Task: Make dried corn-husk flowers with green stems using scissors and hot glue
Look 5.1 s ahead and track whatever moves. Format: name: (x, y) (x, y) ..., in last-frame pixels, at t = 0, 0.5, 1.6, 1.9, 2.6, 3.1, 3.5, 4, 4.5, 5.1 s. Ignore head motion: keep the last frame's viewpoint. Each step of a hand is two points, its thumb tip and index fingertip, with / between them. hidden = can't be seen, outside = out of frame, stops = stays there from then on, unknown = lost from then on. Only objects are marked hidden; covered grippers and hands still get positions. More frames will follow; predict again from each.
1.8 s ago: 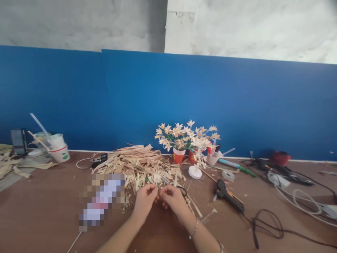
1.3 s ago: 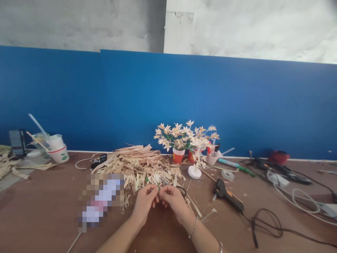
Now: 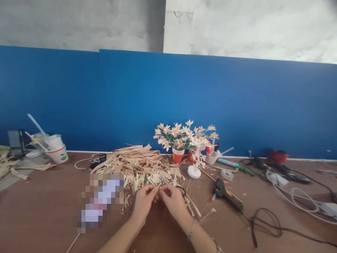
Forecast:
left hand: (159, 187)/(159, 191) (159, 188)/(159, 190) (161, 188)/(160, 192) (161, 189)/(161, 191) (160, 189)/(159, 191) (161, 189)/(160, 195) (160, 189)/(161, 190) (160, 189)/(159, 191) (161, 188)/(160, 192) (160, 195)/(159, 196)

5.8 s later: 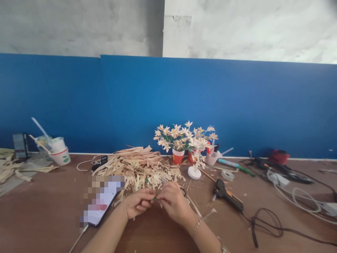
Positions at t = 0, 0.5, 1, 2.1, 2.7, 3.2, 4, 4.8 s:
corn-husk flower with green stem and leaf: (155, 198) (158, 192) (162, 189) (160, 188) (161, 187) (161, 191) stops
left hand: (154, 198)/(154, 195) (157, 194)/(159, 185) (161, 192)/(164, 192) (158, 189)/(160, 190) (160, 190)/(160, 191) (161, 188)/(161, 192) (159, 190)/(158, 184) (160, 191)/(163, 193)
right hand: (161, 198)/(156, 202) (162, 193)/(159, 196) (167, 191)/(163, 191) (163, 192)/(160, 195) (164, 192)/(159, 194) (164, 188)/(163, 191) (165, 188)/(163, 192) (164, 191)/(161, 192)

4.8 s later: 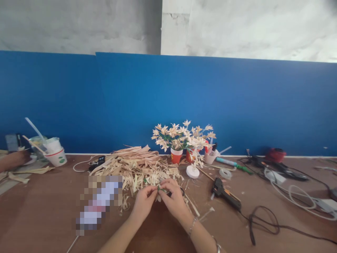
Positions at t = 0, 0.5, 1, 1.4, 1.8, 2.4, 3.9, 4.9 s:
left hand: (158, 191)/(161, 192) (158, 190)/(160, 193) (162, 191)/(162, 197) (162, 193)/(162, 197) (163, 195)/(162, 197) (160, 195)/(162, 199) (163, 192)/(163, 197) (160, 189)/(162, 194)

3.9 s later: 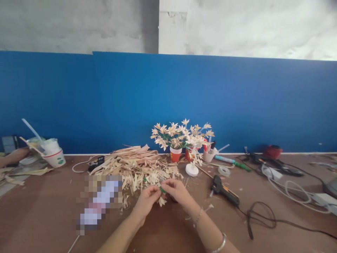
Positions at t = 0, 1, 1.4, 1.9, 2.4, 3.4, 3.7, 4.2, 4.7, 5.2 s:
black hot glue gun: (222, 190) (222, 190) (222, 190) (222, 190) (219, 186) (177, 193) (176, 195) (176, 195) (176, 194) (180, 190)
left hand: (163, 190)/(163, 195) (159, 188)/(161, 192) (164, 192)/(166, 196) (163, 192)/(165, 196) (164, 193)/(164, 196) (162, 193)/(164, 197) (162, 194)/(164, 198) (162, 194)/(164, 197) (162, 194)/(164, 197) (160, 197)/(163, 199)
right hand: (162, 186)/(163, 189) (161, 185)/(161, 185) (161, 186)/(163, 191) (165, 186)/(165, 188) (229, 197)/(223, 181) (176, 196)/(175, 196) (175, 196)/(174, 198) (177, 197)/(175, 198) (177, 196)/(175, 197) (179, 194)/(179, 194)

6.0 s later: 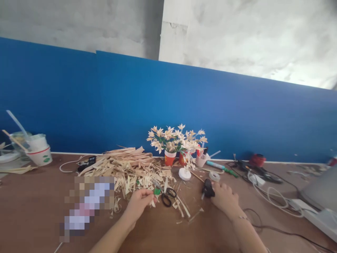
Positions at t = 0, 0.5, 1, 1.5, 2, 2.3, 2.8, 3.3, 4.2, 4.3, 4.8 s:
corn-husk flower with green stem and leaf: (155, 195) (156, 203) (157, 201) (160, 201) (164, 204) (163, 201) (155, 194) (155, 194) (154, 199) (154, 198) (153, 195)
left hand: (155, 194)/(155, 197) (157, 203)/(157, 206) (152, 205)/(156, 207) (155, 204)/(158, 206) (161, 210)/(165, 208) (157, 203)/(163, 202) (155, 194)/(157, 193) (152, 196)/(155, 195) (152, 198)/(154, 200) (153, 197)/(154, 199) (152, 194)/(152, 196)
right hand: (213, 194)/(210, 186) (167, 200)/(161, 201) (163, 200)/(159, 203) (161, 202)/(161, 203) (165, 207)/(165, 207) (164, 202)/(165, 203) (157, 193)/(155, 190) (159, 193)/(157, 196) (159, 199)/(156, 192) (159, 197)/(157, 189) (169, 196)/(167, 194)

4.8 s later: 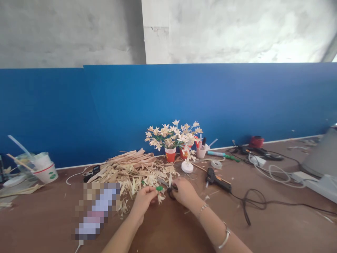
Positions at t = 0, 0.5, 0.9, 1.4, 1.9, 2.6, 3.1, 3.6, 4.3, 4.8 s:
corn-husk flower with green stem and leaf: (160, 192) (159, 189) (159, 189) (163, 192) (152, 183) (156, 187) stops
black-handled scissors: (170, 188) (169, 183) (168, 179) (166, 185) (167, 192) stops
left hand: (158, 190)/(158, 192) (157, 188)/(156, 188) (157, 188)/(156, 189) (162, 192)/(161, 194) (151, 182)/(149, 183) (156, 187)/(154, 187) (155, 185)/(153, 188) (156, 186)/(154, 189) stops
right hand: (175, 190)/(174, 189) (172, 190)/(170, 182) (165, 188)/(165, 180) (161, 191)/(162, 181) (168, 199)/(166, 190) (165, 202)/(162, 197) (163, 200)/(161, 199) stops

